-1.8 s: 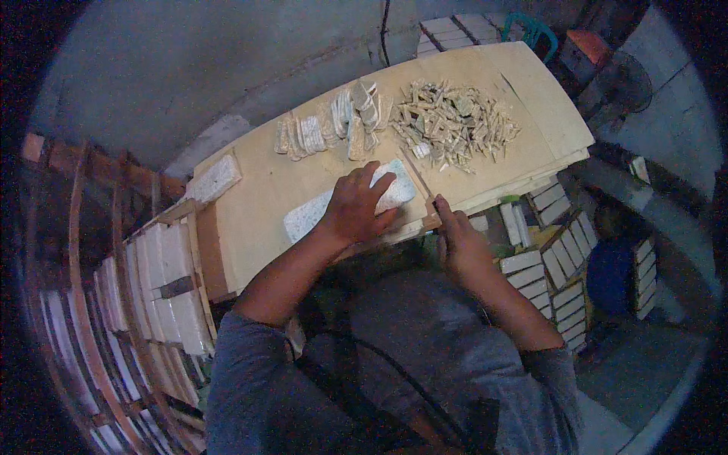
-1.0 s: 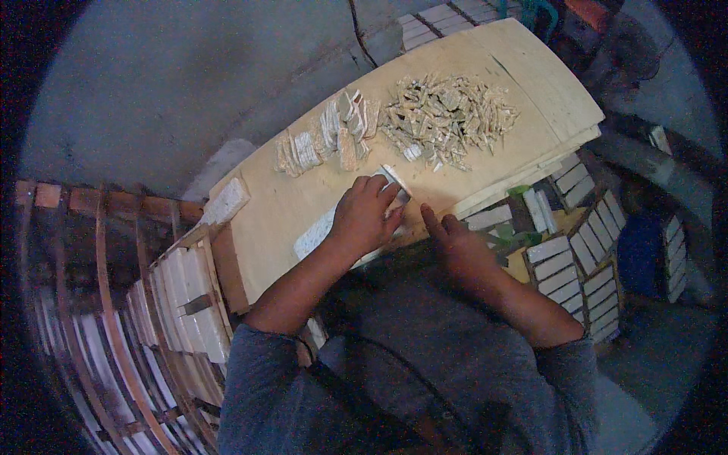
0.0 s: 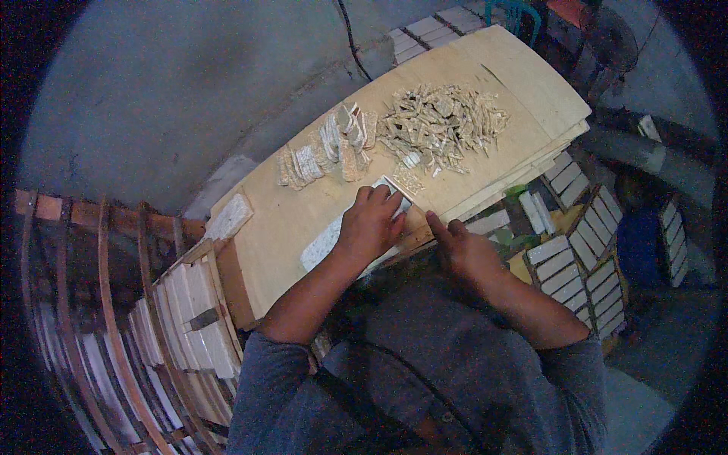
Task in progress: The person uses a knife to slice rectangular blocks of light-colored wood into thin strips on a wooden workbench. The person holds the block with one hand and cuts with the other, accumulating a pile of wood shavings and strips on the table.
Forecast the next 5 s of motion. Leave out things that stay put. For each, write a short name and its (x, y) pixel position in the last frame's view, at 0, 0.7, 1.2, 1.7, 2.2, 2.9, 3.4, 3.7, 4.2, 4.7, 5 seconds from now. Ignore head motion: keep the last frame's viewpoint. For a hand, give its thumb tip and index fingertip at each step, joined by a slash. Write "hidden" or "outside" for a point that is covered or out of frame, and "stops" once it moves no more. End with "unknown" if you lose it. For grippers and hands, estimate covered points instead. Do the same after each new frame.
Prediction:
right hand: (450, 251)/(430, 212) (449, 255)/(431, 214) (441, 238)/(430, 202) (439, 248)/(424, 209) (447, 253)/(428, 212) (437, 246)/(428, 207) (436, 256)/(421, 214) (436, 239)/(423, 201) (433, 248)/(419, 211) (441, 257)/(424, 218) (429, 245)/(414, 209)

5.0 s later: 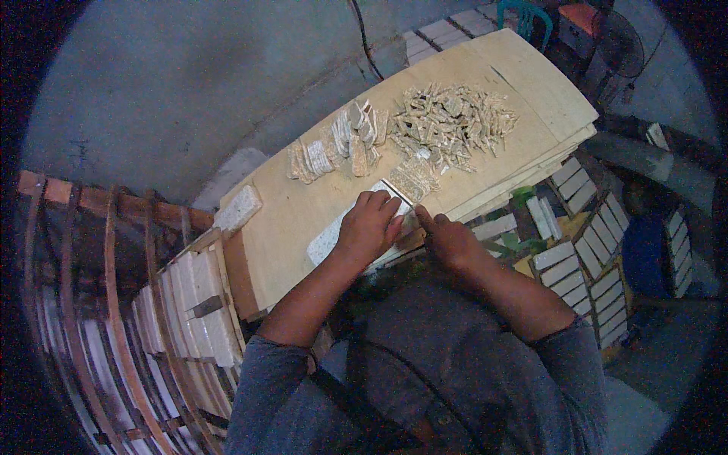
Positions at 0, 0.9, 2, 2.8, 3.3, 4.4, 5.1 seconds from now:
knife: (404, 198) (401, 196) (401, 208) (401, 212) (398, 205) stops
left hand: (397, 221)/(396, 204) (393, 222)/(391, 206) (391, 226)/(389, 211) (390, 227)/(388, 212) (386, 232)/(381, 206) stops
right hand: (434, 242)/(420, 206) (433, 240)/(420, 205) (442, 254)/(423, 216) (438, 257)/(422, 218) (429, 243)/(414, 212) stops

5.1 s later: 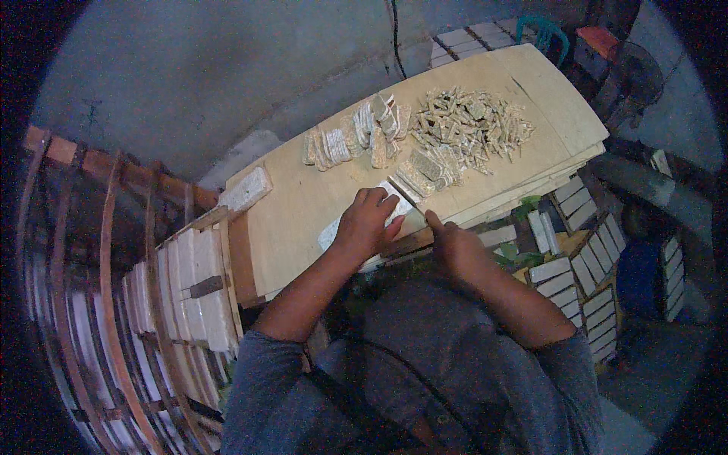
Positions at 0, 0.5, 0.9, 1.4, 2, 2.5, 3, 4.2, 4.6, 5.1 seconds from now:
knife: (411, 199) (401, 199) (404, 198) (402, 204) (401, 194) (402, 204) (403, 211) (399, 196) (399, 213) (395, 212)
left hand: (398, 221)/(395, 202) (398, 224)/(396, 205) (399, 221)/(395, 205) (395, 226)/(394, 208) (392, 224)/(390, 207) (393, 227)/(392, 208) (394, 230)/(391, 212) (388, 229)/(386, 211) (390, 232)/(388, 216) (386, 232)/(382, 216)
right hand: (441, 248)/(431, 210) (426, 243)/(416, 207) (431, 241)/(422, 208) (431, 253)/(421, 215) (427, 239)/(420, 205) (430, 249)/(419, 214) (433, 257)/(421, 220) (429, 246)/(420, 208) (431, 258)/(418, 223) (430, 259)/(418, 221)

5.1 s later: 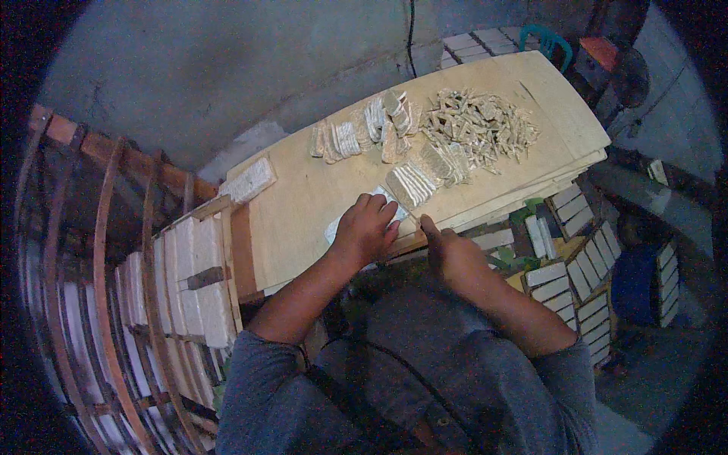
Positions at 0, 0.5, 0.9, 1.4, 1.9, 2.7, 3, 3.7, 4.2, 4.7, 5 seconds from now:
knife: (405, 207) (404, 206) (416, 180) (402, 207) (401, 204) (401, 203) (400, 214) (396, 214) (398, 204) (398, 219) (396, 213)
row of thin slices: (413, 184) (413, 184) (426, 164) stops
left hand: (394, 227)/(392, 211) (396, 231)/(391, 206) (392, 230)/(379, 197) (399, 230)/(392, 210) (395, 231)/(389, 209) (390, 230)/(388, 212) (390, 230)/(389, 213) (389, 233)/(386, 216) stops
right hand: (439, 256)/(427, 217) (434, 248)/(424, 216) (441, 218)/(435, 187) (434, 256)/(423, 216) (431, 244)/(419, 213) (427, 245)/(419, 210) (433, 264)/(421, 222) (431, 260)/(419, 221) (424, 246)/(415, 211) (429, 265)/(420, 231) (423, 258)/(413, 222)

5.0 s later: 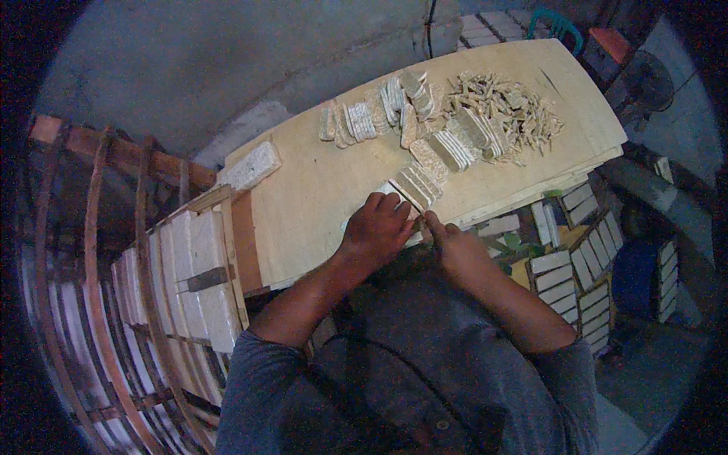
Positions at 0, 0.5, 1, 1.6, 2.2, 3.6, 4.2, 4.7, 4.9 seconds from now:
knife: (412, 202) (411, 208) (409, 194) (406, 205) (408, 214) (403, 204) (407, 211) (400, 201) (402, 182)
left hand: (410, 227)/(404, 210) (402, 229)/(399, 213) (400, 229)/(396, 213) (403, 231)/(399, 212) (401, 234)/(401, 217) (401, 231)/(396, 210) (396, 231)/(392, 212) (389, 228)/(377, 199) (389, 231)/(374, 199)
right hand: (440, 250)/(430, 212) (445, 258)/(434, 215) (440, 239)/(429, 202) (438, 251)/(425, 216) (446, 259)/(432, 224) (440, 257)/(426, 217) (446, 265)/(428, 220) (430, 239)/(420, 205) (433, 220)/(425, 187)

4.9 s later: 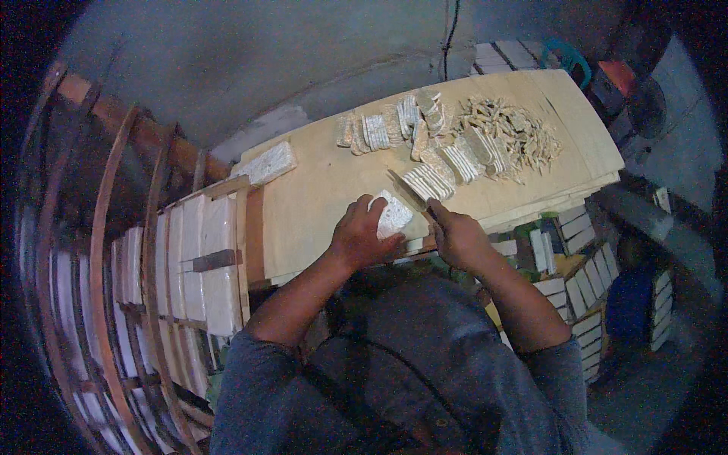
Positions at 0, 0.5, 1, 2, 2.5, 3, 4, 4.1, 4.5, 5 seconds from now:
knife: (412, 191) (411, 215) (404, 209) (407, 216) (409, 222) (402, 217) (404, 222) (411, 222) (404, 226) (410, 214)
left hand: (395, 237)/(384, 204) (400, 235)/(398, 217) (399, 235)/(397, 216) (396, 234)/(392, 218) (397, 240)/(394, 218) (393, 236)/(390, 219) (391, 240)/(388, 225) (390, 238)/(388, 222) (396, 244)/(395, 227) (387, 244)/(387, 222)
right hand: (437, 230)/(433, 198) (445, 260)/(433, 227) (433, 251)/(421, 219) (437, 263)/(428, 227) (445, 270)/(430, 230) (427, 257)/(419, 223) (439, 265)/(426, 230) (445, 265)/(435, 230) (440, 271)/(426, 236) (441, 259)/(430, 223)

